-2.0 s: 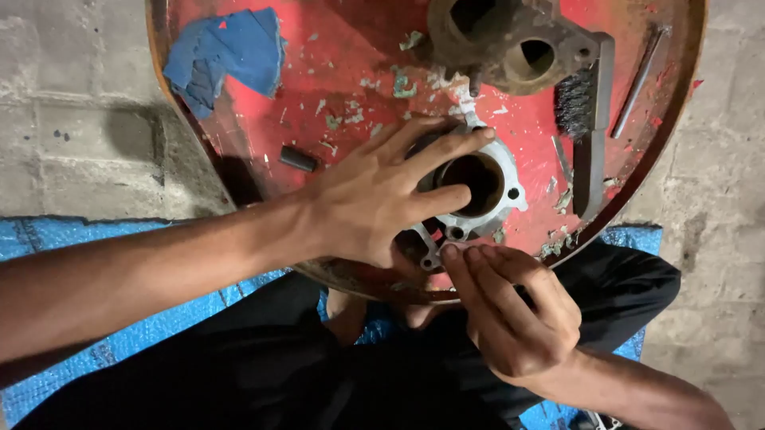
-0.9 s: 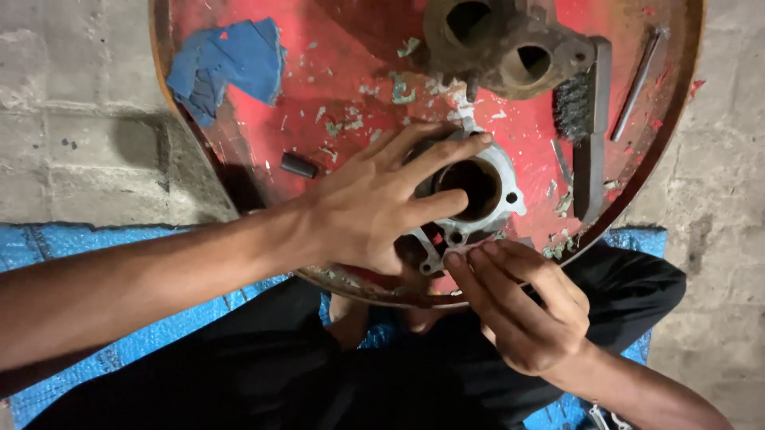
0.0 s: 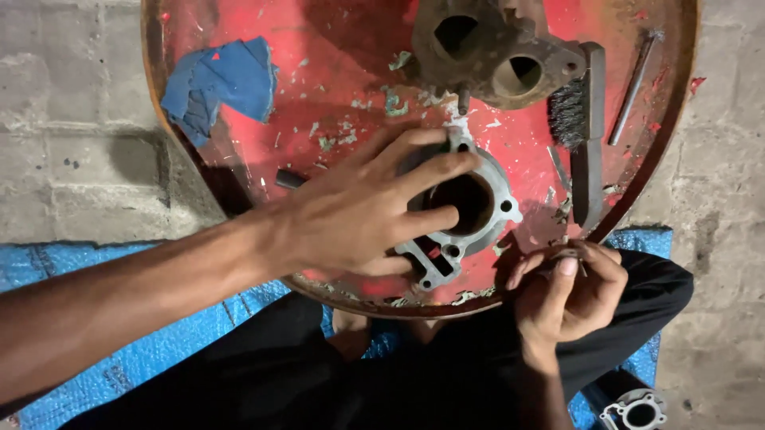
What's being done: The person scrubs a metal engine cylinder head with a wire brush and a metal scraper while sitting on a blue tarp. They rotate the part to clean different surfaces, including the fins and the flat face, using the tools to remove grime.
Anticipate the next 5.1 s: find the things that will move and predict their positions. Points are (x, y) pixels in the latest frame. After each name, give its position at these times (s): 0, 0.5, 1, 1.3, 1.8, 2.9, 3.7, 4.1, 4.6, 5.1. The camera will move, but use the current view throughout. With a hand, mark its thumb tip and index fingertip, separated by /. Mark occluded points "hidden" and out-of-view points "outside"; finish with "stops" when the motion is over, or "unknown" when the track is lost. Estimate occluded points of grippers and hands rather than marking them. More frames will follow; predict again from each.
finned metal engine cylinder: (452, 209) (518, 243) (497, 262) (393, 173) (400, 168) (379, 189) (379, 200) (398, 205) (398, 205) (417, 190)
small metal scraper blade: (567, 253) (582, 249) (569, 246) (551, 239) (543, 234) (504, 222) (497, 215) stops
left hand: (400, 260)/(448, 212) (488, 321)/(522, 244) (452, 349)/(468, 287) (393, 247)/(388, 189) (421, 221)/(405, 178) (372, 259)/(383, 203) (353, 230)/(319, 150) (395, 248)/(367, 155) (405, 250)/(355, 163) (450, 299)/(347, 175)
right hand: (570, 257)/(582, 247) (569, 259)/(579, 246) (552, 258)/(554, 248) (542, 251)/(546, 241) (539, 247)/(547, 240) (508, 238)/(517, 225) (504, 232)/(511, 223) stops

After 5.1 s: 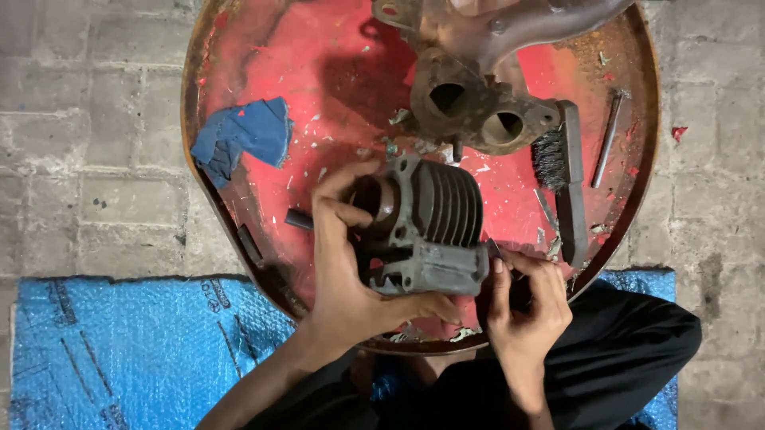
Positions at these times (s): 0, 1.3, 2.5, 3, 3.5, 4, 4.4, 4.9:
finned metal engine cylinder: (423, 227) (427, 279) (452, 244) (457, 255) (457, 255) (449, 252) (452, 254) (458, 252)
small metal scraper blade: (495, 251) (505, 248) (516, 282) stops
wire brush with dark handle: (567, 182) (567, 182) (620, 182) (603, 246) (583, 251) (551, 278) (597, 239) (581, 253)
left hand: (453, 321)/(365, 214) (370, 279)/(418, 219) (440, 285)/(471, 206) (440, 289)/(473, 215) (447, 287)/(471, 218) (433, 272)/(470, 219) (429, 284)/(475, 218) (436, 284)/(475, 214)
right hand: (502, 265)/(508, 257) (507, 254)/(521, 236) (617, 219)/(636, 155) (545, 245)/(559, 248) (506, 277)/(529, 278) (487, 308)/(498, 296) (524, 261)/(542, 273) (516, 265)/(529, 273)

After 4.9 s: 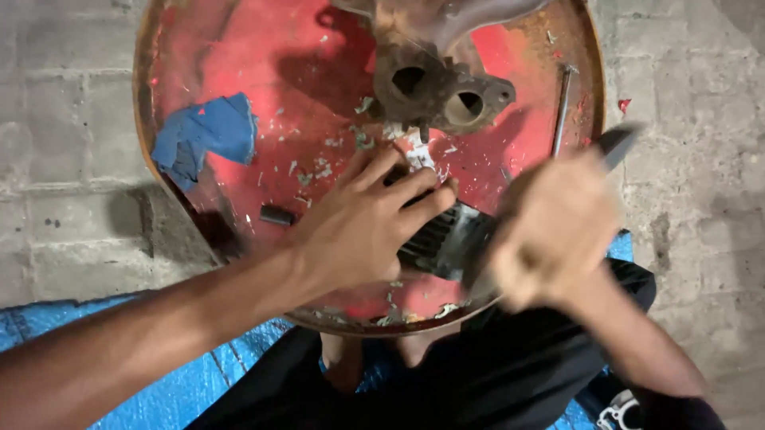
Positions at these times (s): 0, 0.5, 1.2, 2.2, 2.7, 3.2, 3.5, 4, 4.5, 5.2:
wire brush with dark handle: (550, 215) (538, 232) (582, 189) (569, 204) (548, 227) (601, 180) (573, 201) (573, 195) (568, 203) (560, 218)
left hand: (420, 266)/(450, 193) (413, 268)/(461, 202) (435, 281)/(460, 200) (432, 277)/(464, 202) (433, 275)/(464, 198) (433, 273)/(470, 197) (436, 274)/(469, 199) stops
right hand: (493, 235)/(506, 240) (496, 245)/(501, 245) (585, 167)/(594, 167) (540, 206)/(549, 217) (532, 212)/(543, 216) (606, 149)/(607, 161) (539, 206)/(542, 207) (540, 200)/(549, 207) (530, 206)/(548, 211) (511, 228)/(529, 232)

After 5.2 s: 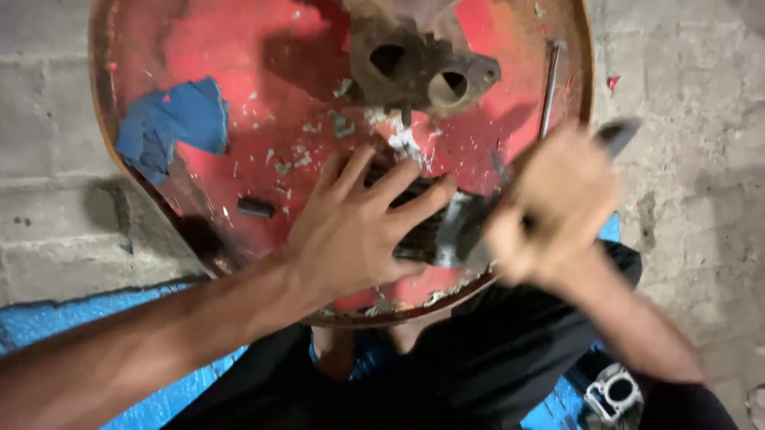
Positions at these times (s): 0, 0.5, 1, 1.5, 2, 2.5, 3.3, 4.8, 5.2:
finned metal engine cylinder: (427, 222) (427, 224) (427, 225) (421, 220) (414, 227) (426, 221) (436, 209) (433, 226) (426, 238)
wire brush with dark handle: (547, 198) (525, 228) (510, 238) (514, 212) (515, 158) (543, 171) (614, 201) (528, 220) (512, 219)
left hand: (422, 253)/(451, 181) (412, 257)/(451, 182) (407, 254)/(446, 187) (420, 239)/(425, 176) (420, 251)/(422, 171) (420, 250)/(423, 173) (426, 249)/(422, 159) (449, 284)/(413, 180) (448, 314)/(415, 184)
right hand: (497, 209)/(515, 213) (481, 233)/(507, 239) (469, 250)/(486, 250) (438, 243)/(460, 246) (434, 218)/(459, 227) (471, 207)/(491, 213) (635, 165)/(646, 184) (493, 226)/(509, 220) (493, 208)/(514, 212)

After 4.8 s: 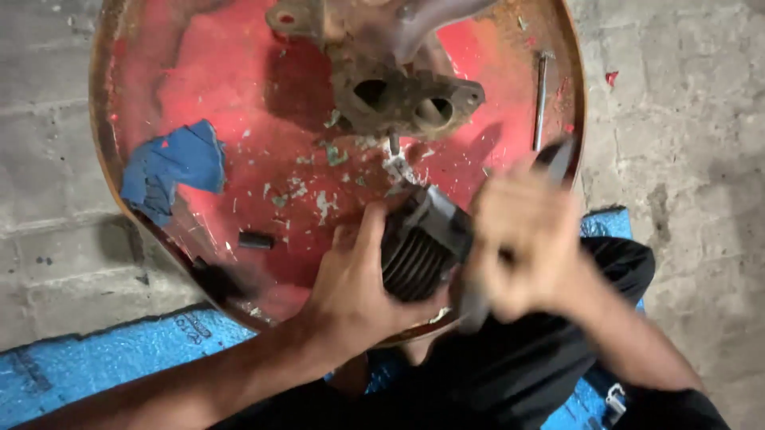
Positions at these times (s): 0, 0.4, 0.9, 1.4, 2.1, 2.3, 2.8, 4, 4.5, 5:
finned metal engine cylinder: (423, 244) (416, 257) (403, 265) (402, 272) (421, 273) (422, 272) (419, 272) (421, 271) stops
wire brush with dark handle: (514, 236) (498, 236) (480, 239) (472, 255) (583, 156) (579, 200) (518, 251) (519, 207) (522, 210) (500, 155)
left hand: (442, 301)/(401, 199) (442, 332)/(403, 203) (433, 332)/(404, 212) (426, 351)/(412, 222) (428, 337)/(411, 225) (428, 340)/(409, 225) (428, 342)/(410, 227) (425, 348)/(416, 224) (432, 343)/(414, 229) (431, 350)/(412, 225)
right hand: (481, 243)/(495, 237) (479, 226)/(499, 229) (452, 243)/(473, 242) (447, 254)/(465, 256) (552, 158)/(576, 163) (566, 186)/(584, 192) (498, 255)/(518, 261) (498, 221)/(514, 227) (501, 234)/(520, 240) (494, 131)/(513, 141)

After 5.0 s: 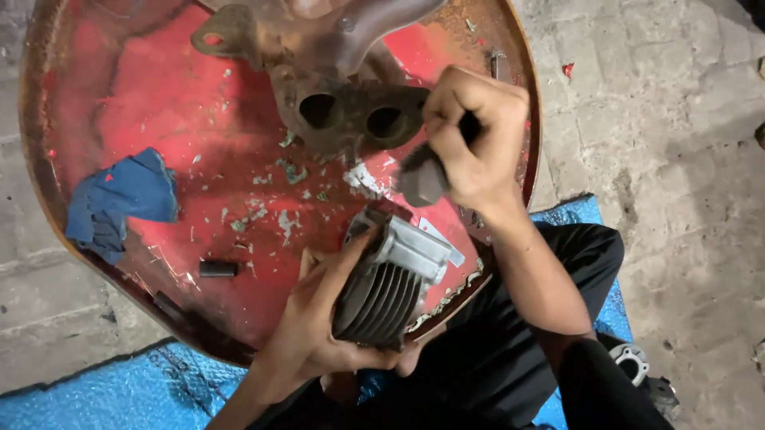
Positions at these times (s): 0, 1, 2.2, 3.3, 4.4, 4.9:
finned metal engine cylinder: (388, 279) (367, 284) (376, 276) (373, 284) (386, 278) (385, 281)
wire brush with dark handle: (445, 155) (455, 143) (473, 189) (434, 224) (458, 159) (450, 176)
left hand: (404, 357)/(370, 233) (469, 417)/(492, 393) (416, 364)/(354, 233) (419, 337)/(361, 237) (420, 336)/(361, 241) (419, 337)/(362, 244)
right hand: (436, 132)/(455, 140) (457, 107)/(472, 124) (485, 166)/(471, 170) (403, 236)/(425, 231) (417, 192)/(451, 202) (420, 206)/(450, 210)

